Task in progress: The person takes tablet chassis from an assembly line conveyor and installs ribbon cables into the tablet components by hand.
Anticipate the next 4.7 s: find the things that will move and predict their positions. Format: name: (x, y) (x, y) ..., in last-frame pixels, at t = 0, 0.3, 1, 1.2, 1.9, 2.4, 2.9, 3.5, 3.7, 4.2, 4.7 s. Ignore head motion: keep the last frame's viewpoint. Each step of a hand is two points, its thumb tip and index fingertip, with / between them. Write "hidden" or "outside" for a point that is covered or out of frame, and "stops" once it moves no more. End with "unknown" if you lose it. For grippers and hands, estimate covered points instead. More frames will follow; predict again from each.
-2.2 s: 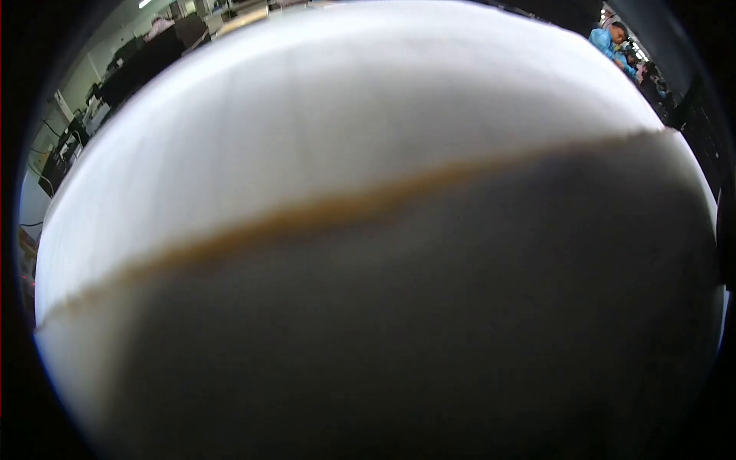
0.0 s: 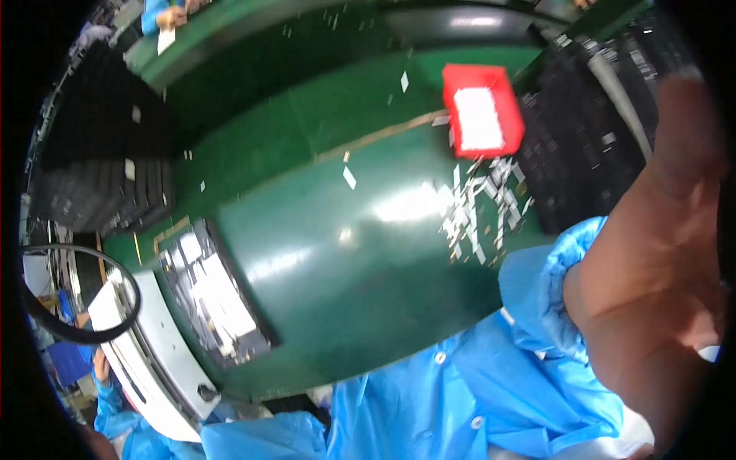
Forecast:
black tablet chassis: hidden hidden outside outside outside outside outside outside (201, 14) outside (228, 34)

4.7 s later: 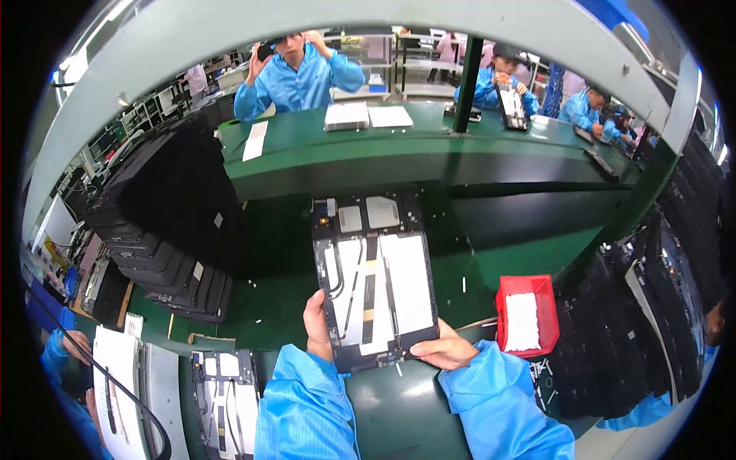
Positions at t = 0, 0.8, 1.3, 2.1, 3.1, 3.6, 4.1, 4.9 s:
black tablet chassis: (375, 279) (384, 272) (386, 272) (379, 278) (390, 279) stops
left hand: (315, 291)/(345, 274) (322, 320)/(357, 284) (326, 319)/(361, 280) (326, 327)/(359, 286) (326, 316)/(362, 279) (331, 322)/(367, 287) stops

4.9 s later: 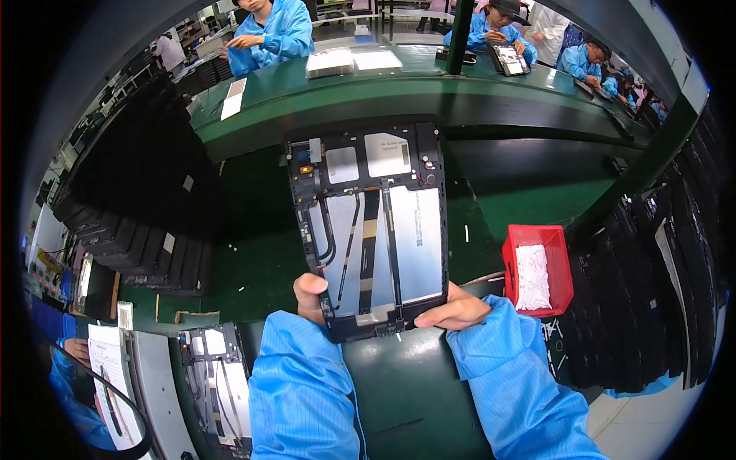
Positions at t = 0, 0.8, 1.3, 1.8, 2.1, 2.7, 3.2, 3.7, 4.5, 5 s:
black tablet chassis: (369, 230) (380, 233) (346, 302) (355, 275) (360, 261) (389, 419) (353, 451) outside (376, 451) (378, 445)
thin black ribbon cable: (347, 250) (347, 250) (347, 250) (347, 250) (347, 250) (347, 250) (347, 250) (347, 250) (347, 250) outside
left hand: (319, 282)/(354, 237) outside outside unknown
right hand: (419, 324)/(396, 276) (428, 430)/(423, 371) (409, 438)/(391, 413) (413, 399)/(406, 392) (419, 402)/(401, 386) outside/(426, 447) outside outside/(389, 446) (474, 416)/(467, 409) outside/(363, 447)

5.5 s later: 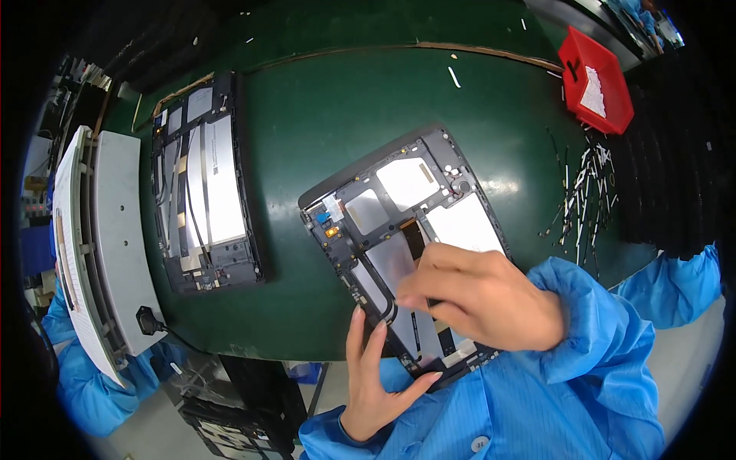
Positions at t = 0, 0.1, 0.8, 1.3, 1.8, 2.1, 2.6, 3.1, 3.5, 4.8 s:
thin black ribbon cable: (413, 322) (417, 336) (446, 412) (429, 373) (414, 337) (412, 331) (414, 324) (411, 314) (412, 309) (409, 295)
left hand: (434, 373)/(379, 322) (434, 372)/(384, 320) (434, 369)/(386, 315) (419, 357)/(422, 341) (411, 336)/(414, 327) (409, 332)/(402, 323) (412, 311)/(412, 305) (408, 301)/(406, 294) (410, 302)/(408, 298) (406, 309)/(401, 259)
right hand: (425, 310)/(411, 293) (444, 328)/(421, 317) (469, 429)/(454, 432) (463, 404)/(468, 334) (453, 370)/(440, 355) (451, 367)/(436, 351) (452, 368)/(436, 354) (453, 367)/(436, 355) (445, 361)/(438, 361) (452, 376)/(445, 342)

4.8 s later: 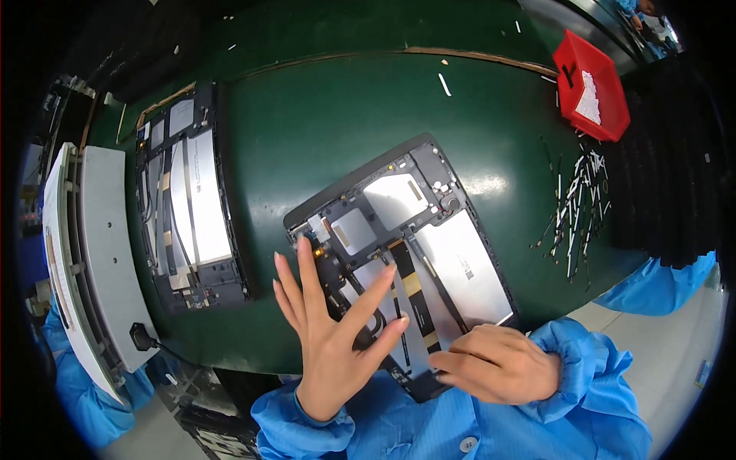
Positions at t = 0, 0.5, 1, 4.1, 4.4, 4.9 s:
left hand: (396, 324)/(390, 276) (395, 320)/(373, 272) (397, 343)/(335, 292) unknown
right hand: (442, 389)/(435, 356) (427, 415)/(416, 368) (460, 383)/(464, 316) unknown

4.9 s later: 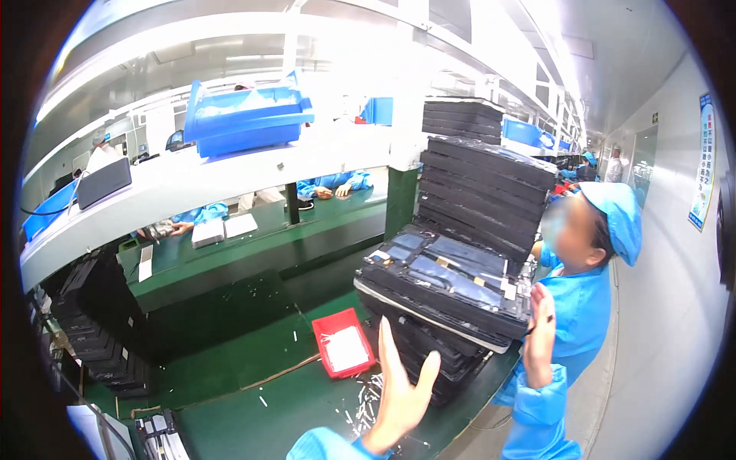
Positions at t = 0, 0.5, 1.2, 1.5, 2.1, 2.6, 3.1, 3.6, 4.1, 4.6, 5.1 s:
stack of black tablet chassis: (446, 285) (446, 278) (443, 282) (439, 282) (316, 355) outside outside outside stops
thin black ribbon cable: hidden hidden hidden hidden hidden hidden (358, 422) outside outside outside outside
left hand: (432, 356)/(379, 324) (419, 277)/(365, 265) (410, 291)/(385, 295) (402, 266)/(394, 271) (270, 397)/(264, 365) outside outside outside outside outside outside
right hand: (547, 298)/(537, 286) (535, 298)/(526, 282) (534, 294)/(520, 275) (535, 298)/(519, 273) (451, 412)/(441, 386) outside/(348, 456) (371, 442)/(382, 436) outside outside outside outside

